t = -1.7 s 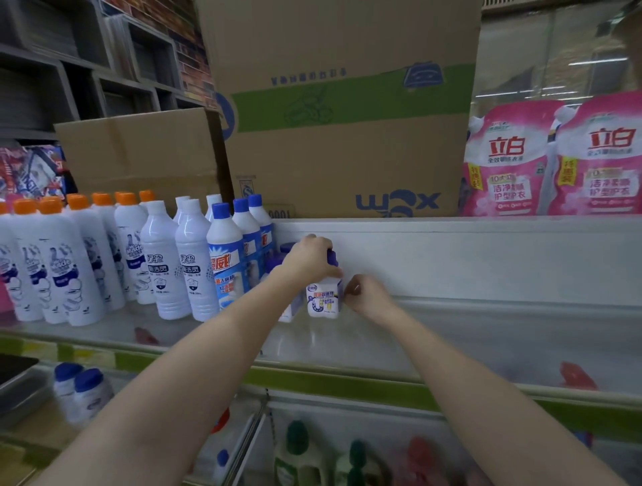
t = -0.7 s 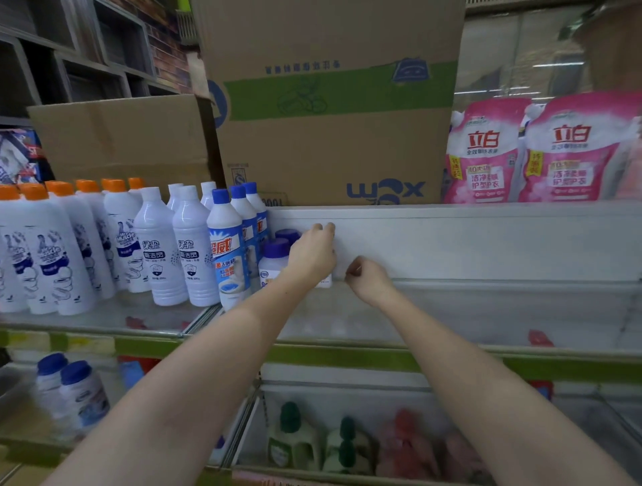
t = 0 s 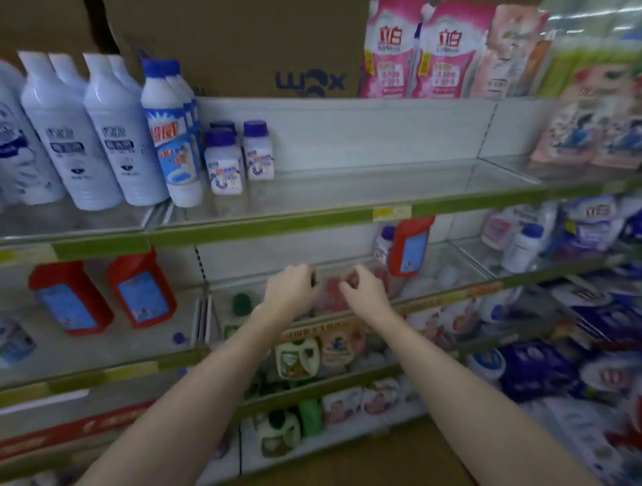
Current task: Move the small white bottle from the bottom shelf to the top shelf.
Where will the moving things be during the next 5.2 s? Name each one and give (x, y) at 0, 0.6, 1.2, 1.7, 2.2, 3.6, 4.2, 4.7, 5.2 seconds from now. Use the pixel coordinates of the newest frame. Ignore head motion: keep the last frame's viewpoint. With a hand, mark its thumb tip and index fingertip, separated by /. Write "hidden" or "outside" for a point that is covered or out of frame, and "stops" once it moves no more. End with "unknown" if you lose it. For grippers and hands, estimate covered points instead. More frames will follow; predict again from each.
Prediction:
small white bottle with purple cap: (384, 246) (384, 246) (384, 246) (384, 246) (389, 246) (348, 274) (324, 287) (295, 304) (275, 312)
left hand: (316, 279)/(310, 289) (320, 342)/(320, 335) (374, 273)/(372, 267) (383, 258)/(379, 253) (381, 253)/(380, 249) (345, 285)/(339, 277) (305, 294)/(306, 292) (265, 310)/(267, 306) (234, 321)/(240, 317)
right hand: (343, 282)/(345, 284) (347, 323)/(348, 318) (380, 267)/(383, 256) (383, 260)/(388, 246) (392, 256)/(398, 242) (363, 283)/(355, 261) (324, 281)/(326, 283) (298, 278)/(286, 294) (281, 288)/(264, 301)

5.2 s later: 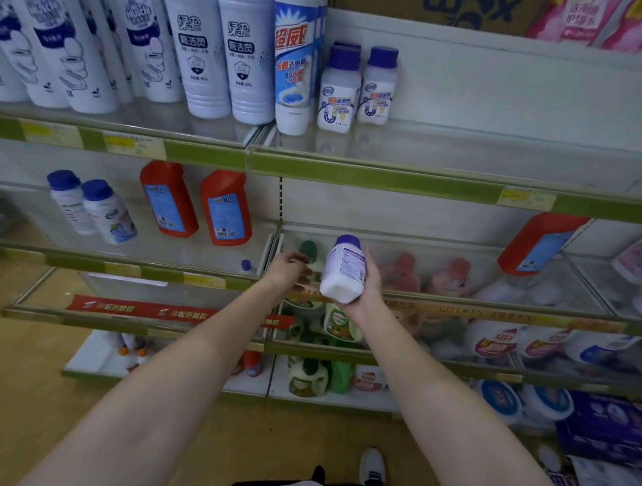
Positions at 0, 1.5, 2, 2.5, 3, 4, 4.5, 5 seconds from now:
small white bottle with purple cap: (344, 270) (326, 264) (329, 227) (375, 107) (386, 106) (375, 101) stops
left hand: (303, 265)/(309, 263) (290, 261)/(293, 258) (291, 212)/(296, 218) (334, 102)/(334, 106) (346, 114)/(345, 113) (353, 117)/(355, 114) (419, 250)/(416, 252) (524, 298)/(519, 294)
right hand: (360, 247)/(338, 255) (327, 236)/(317, 251) (324, 200)/(309, 216) (362, 87)/(377, 83) (376, 100)/(408, 94) (382, 142)/(389, 137) (462, 267)/(471, 266) (553, 323)/(561, 319)

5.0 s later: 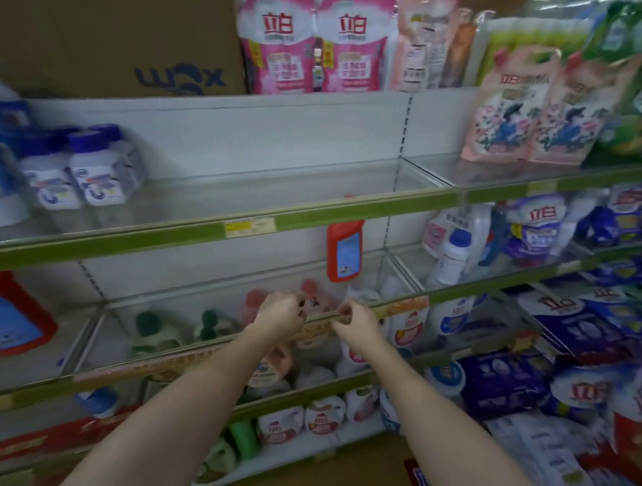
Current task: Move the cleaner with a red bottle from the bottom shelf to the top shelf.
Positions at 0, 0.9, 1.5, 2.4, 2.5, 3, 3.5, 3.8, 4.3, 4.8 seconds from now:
red cleaner bottle with angled neck: (345, 248) (345, 248) (350, 251) (327, 276) (319, 282) (292, 336) (281, 341) (279, 344) (265, 375) (258, 383)
left hand: (301, 309)/(301, 307) (341, 276)/(326, 267) (361, 270)/(345, 255) (342, 282)/(326, 281) (334, 292)/(318, 290) (295, 330)/(298, 332) (292, 326)/(276, 329) (278, 313)/(273, 327) (246, 318)/(239, 341) (236, 324)/(228, 347)
right hand: (331, 323)/(338, 317) (357, 281)/(364, 270) (371, 274)/(374, 264) (344, 281)/(345, 278) (337, 288)/(337, 285) (298, 340)/(309, 336) (270, 392)/(304, 345) (274, 391)/(289, 355) (290, 409)/(275, 399) (257, 407)/(265, 395)

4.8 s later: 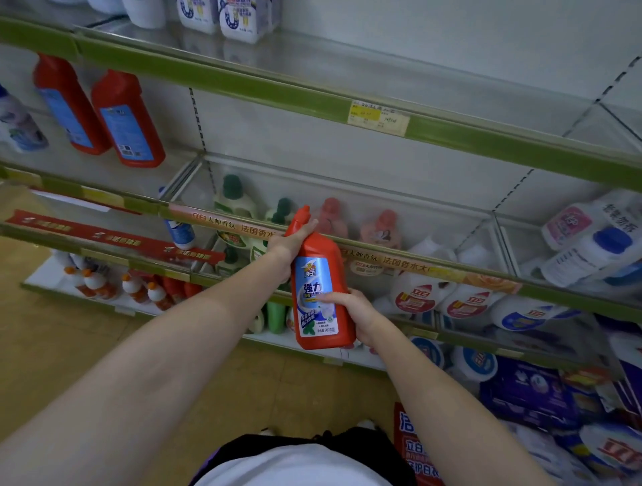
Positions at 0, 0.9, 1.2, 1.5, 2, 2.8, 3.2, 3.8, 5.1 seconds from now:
red cleaner bottle with angled neck: (319, 284) (250, 173) (190, 74) outside outside outside outside stops
left hand: (318, 221)/(301, 239) (239, 48)/(221, 91) outside outside outside outside outside outside (561, 252)/(559, 250)
right hand: (312, 303)/(319, 296) (249, 197)/(244, 192) (187, 96)/(199, 89) outside outside outside outside/(339, 8) (418, 42)/(410, 54) (603, 284)/(605, 285)

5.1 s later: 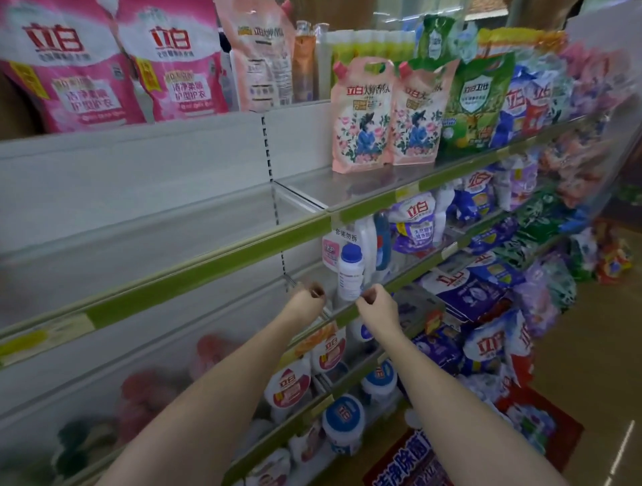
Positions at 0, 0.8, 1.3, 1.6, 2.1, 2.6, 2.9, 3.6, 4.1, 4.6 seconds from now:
round white bottle with blue cap: (350, 273) (352, 271) (341, 274) (323, 292) (269, 365) (177, 441) (156, 443) (133, 453) outside outside
left hand: (322, 296)/(322, 294) (357, 282)/(353, 265) (359, 272)/(337, 259) (338, 285)/(314, 279) (270, 334)/(267, 353) (166, 407)/(175, 431) (132, 411)/(141, 420) (99, 417)/(121, 432) outside/(5, 480) outside
right hand: (359, 298)/(360, 297) (368, 283)/(369, 284) (364, 292)/(364, 285) (342, 322)/(338, 304) (288, 407)/(284, 376) outside/(205, 415) outside/(174, 455) outside/(151, 463) outside outside

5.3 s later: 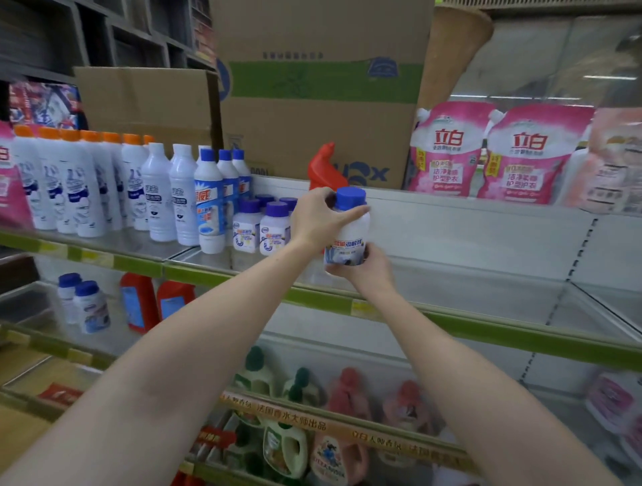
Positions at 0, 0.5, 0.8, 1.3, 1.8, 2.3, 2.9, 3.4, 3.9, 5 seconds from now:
round white bottle with blue cap: (347, 228) (373, 237) (369, 232) (371, 228) (371, 227) (373, 226) (366, 236) (366, 236) hidden hidden
round white bottle with blue cap: (91, 307) (91, 307) (91, 307) (91, 307) (91, 307) (91, 307) (91, 307) (91, 307) (91, 307) (102, 319)
left hand: (370, 205)/(343, 211) (386, 215)/(367, 216) (381, 210)/(365, 207) (382, 206)/(368, 204) (382, 205)/(368, 206) (345, 236)/(345, 240) (176, 350)/(165, 364) (119, 378)/(114, 385) (84, 341)/(86, 344) (96, 319)/(96, 305)
right hand: (325, 267)/(349, 255) (351, 263)/(372, 263) (348, 257)/(370, 256) (352, 255)/(369, 251) (351, 251)/(375, 254) (357, 259)/(359, 261) (209, 357)/(210, 358) (152, 382)/(152, 381) (118, 348)/(115, 341) (99, 343)/(111, 337)

